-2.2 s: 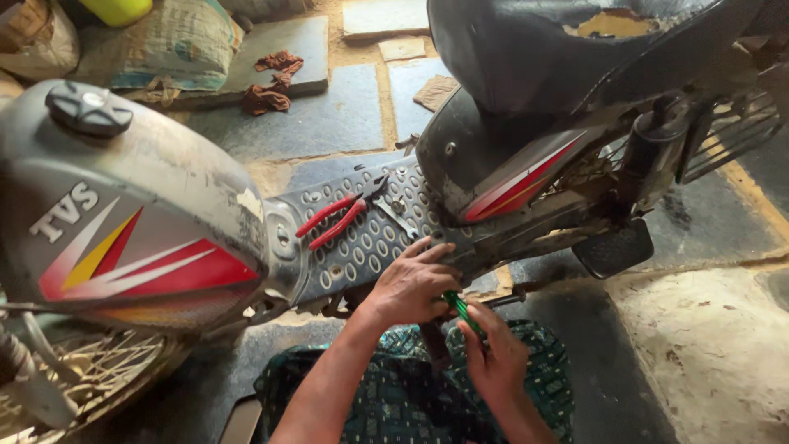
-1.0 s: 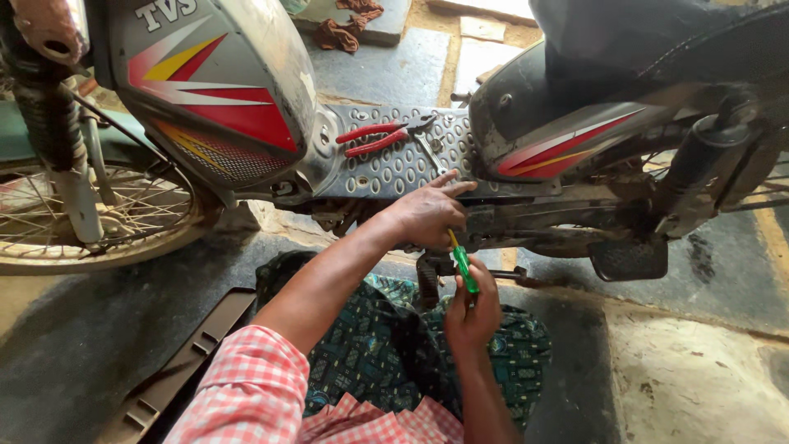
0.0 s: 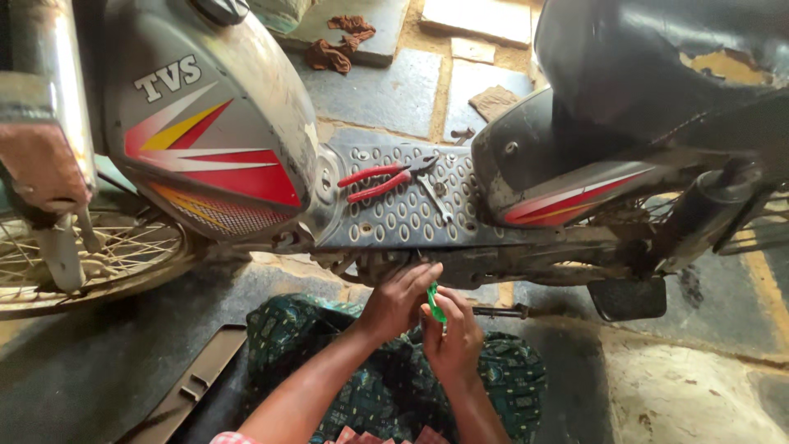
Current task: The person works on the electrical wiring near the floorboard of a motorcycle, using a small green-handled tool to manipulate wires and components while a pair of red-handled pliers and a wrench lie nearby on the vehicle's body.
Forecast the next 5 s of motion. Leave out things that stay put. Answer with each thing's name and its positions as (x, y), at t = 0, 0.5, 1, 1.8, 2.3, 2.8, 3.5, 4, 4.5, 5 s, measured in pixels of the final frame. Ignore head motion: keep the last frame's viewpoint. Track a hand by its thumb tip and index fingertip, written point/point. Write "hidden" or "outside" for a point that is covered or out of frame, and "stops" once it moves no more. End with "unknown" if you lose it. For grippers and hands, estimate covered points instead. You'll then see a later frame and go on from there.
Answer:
green-handled screwdriver: (434, 300) (426, 285) (419, 288) (412, 290) (424, 282) stops
left hand: (427, 299)/(439, 263) (414, 276)/(426, 260) (417, 277)/(424, 265) (417, 291)/(426, 257) (414, 280)/(430, 261) (417, 281)/(424, 267) (416, 286)/(431, 265) (418, 288)/(432, 264) (420, 286)/(427, 268) (418, 279)/(423, 266)
right hand: (428, 308)/(440, 296) (403, 281)/(430, 277) (397, 286)/(423, 281) (405, 298)/(417, 286) (428, 300)/(428, 289) (416, 300)/(431, 286) (425, 309)/(426, 289) (423, 307)/(427, 290) (421, 309)/(429, 289) (419, 304)/(422, 282)

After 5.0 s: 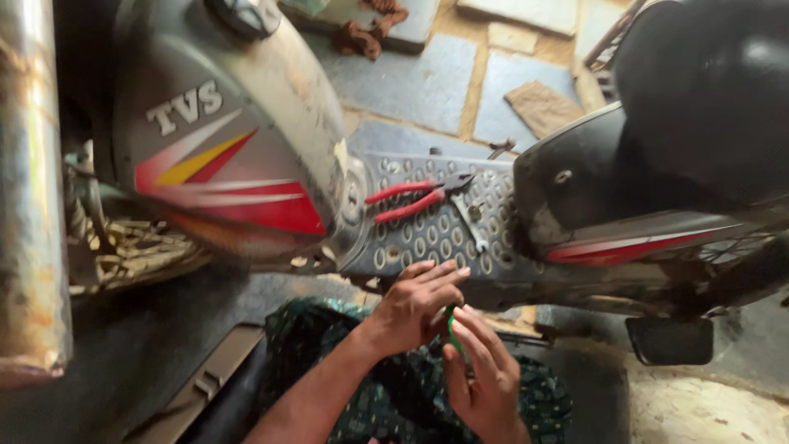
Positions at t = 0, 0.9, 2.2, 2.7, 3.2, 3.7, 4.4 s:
green-handled screwdriver: (451, 324) (463, 317) (469, 317) (454, 327) (410, 326) (404, 324) (388, 320)
left hand: (447, 311)/(455, 299) (450, 311)/(464, 290) (458, 322)/(469, 293) (441, 317)/(453, 295) (417, 306)/(423, 285) (404, 305)/(411, 287) (408, 320)/(413, 290)
right hand: (448, 345)/(455, 323) (446, 334)/(468, 313) (467, 327)/(482, 309) (456, 334)/(470, 325) (421, 347)/(414, 332) (390, 328)/(410, 321) (385, 344)/(386, 321)

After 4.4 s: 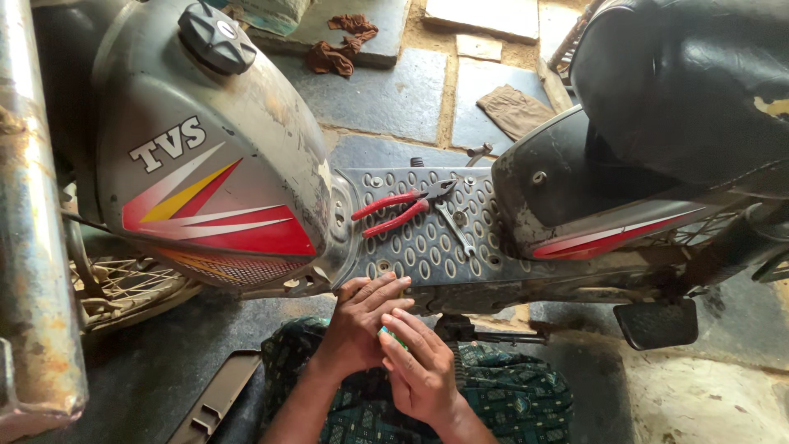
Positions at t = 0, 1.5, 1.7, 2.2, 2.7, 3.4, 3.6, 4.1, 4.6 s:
green-handled screwdriver: (386, 333) (384, 338) (379, 336) (374, 360) (373, 360) (373, 345) (370, 355) (370, 352) (376, 345)
left hand: (405, 332)/(408, 301) (382, 333)/(386, 317) (381, 337)/(387, 320) (384, 346)/(391, 320) (380, 345)/(386, 327) (381, 358)/(378, 328) (380, 359)/(380, 330) (379, 353)/(379, 320) (381, 356)/(383, 333)
right hand: (386, 356)/(385, 333) (386, 352)/(377, 337) (377, 354)/(375, 335) (359, 370)/(371, 349) (358, 377)/(371, 346) (355, 375)/(370, 359) (352, 376)/(371, 358) (365, 372)/(365, 355) (354, 377)/(371, 359)

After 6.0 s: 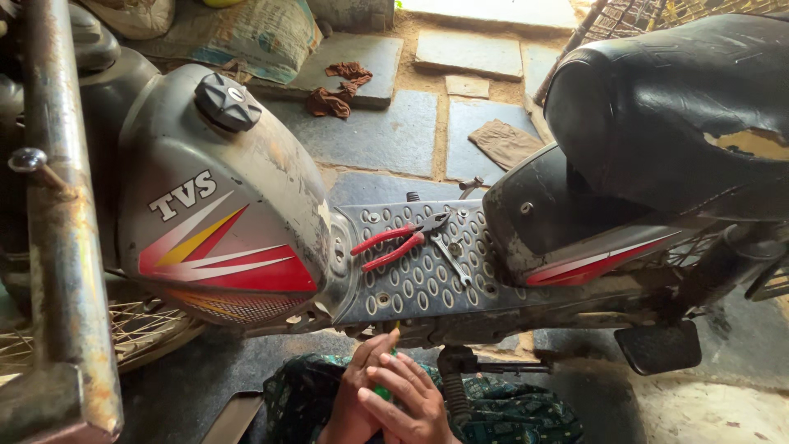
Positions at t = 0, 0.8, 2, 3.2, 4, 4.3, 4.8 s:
green-handled screwdriver: (386, 376) (408, 371) (431, 360) (430, 364) stops
left hand: (399, 376)/(393, 337) (411, 372)/(418, 336) (425, 360)/(434, 332) (428, 360)/(432, 339) (421, 359)/(437, 337) (427, 369)/(428, 338) (423, 360)/(443, 336)
right hand: (377, 404)/(365, 388) (389, 391)/(401, 377) (422, 375)/(438, 363) (411, 379)/(437, 361) (418, 385)/(436, 359) (410, 384)/(424, 365) (414, 388)/(430, 362)

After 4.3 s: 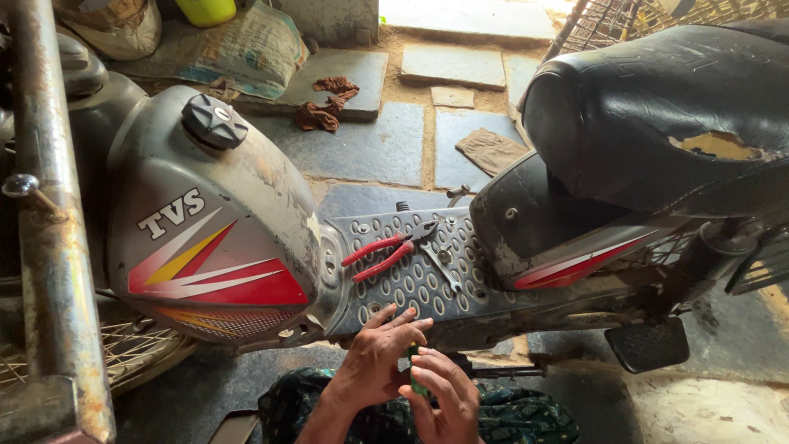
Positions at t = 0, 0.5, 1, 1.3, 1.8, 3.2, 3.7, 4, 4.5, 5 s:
green-handled screwdriver: (415, 368) (418, 371) (417, 362) (421, 367) (420, 367) (440, 364) (443, 365) (442, 364) (451, 366) (463, 360)
left hand: (419, 372)/(420, 342) (415, 363)/(434, 339) (415, 367)/(417, 347) (416, 360)/(424, 340) (417, 368)/(434, 337) (429, 360)/(439, 339) (431, 359)/(442, 340) (432, 356)/(440, 339) (436, 356)/(443, 338) (444, 364)/(457, 336)
right hand: (403, 387)/(416, 368) (407, 391)/(421, 364) (406, 388)/(419, 368) (423, 381)/(426, 358) (411, 386)/(417, 369) (431, 371)/(448, 362) (434, 374)/(452, 365) (430, 371)/(447, 363) (437, 372)/(463, 365) (457, 367)/(472, 348)

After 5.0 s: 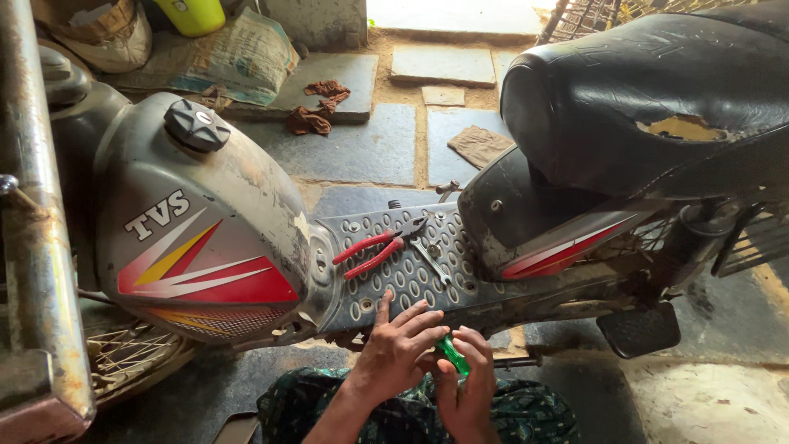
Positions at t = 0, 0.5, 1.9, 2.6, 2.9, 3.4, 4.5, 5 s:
green-handled screwdriver: (450, 353) (441, 346) (449, 342) stops
left hand: (433, 358)/(445, 330) (433, 355)/(442, 328) (431, 335)/(447, 312) (440, 336)/(436, 315) (435, 333)/(437, 318) (438, 339)/(444, 318) (443, 341)/(442, 301) (440, 340)/(442, 302)
right hand: (444, 360)/(457, 340) (442, 363)/(445, 345) (448, 348)/(437, 333) (440, 344)/(462, 328) (452, 353)/(466, 323) (443, 351)/(460, 329) (461, 350)/(466, 336) (458, 349)/(464, 340)

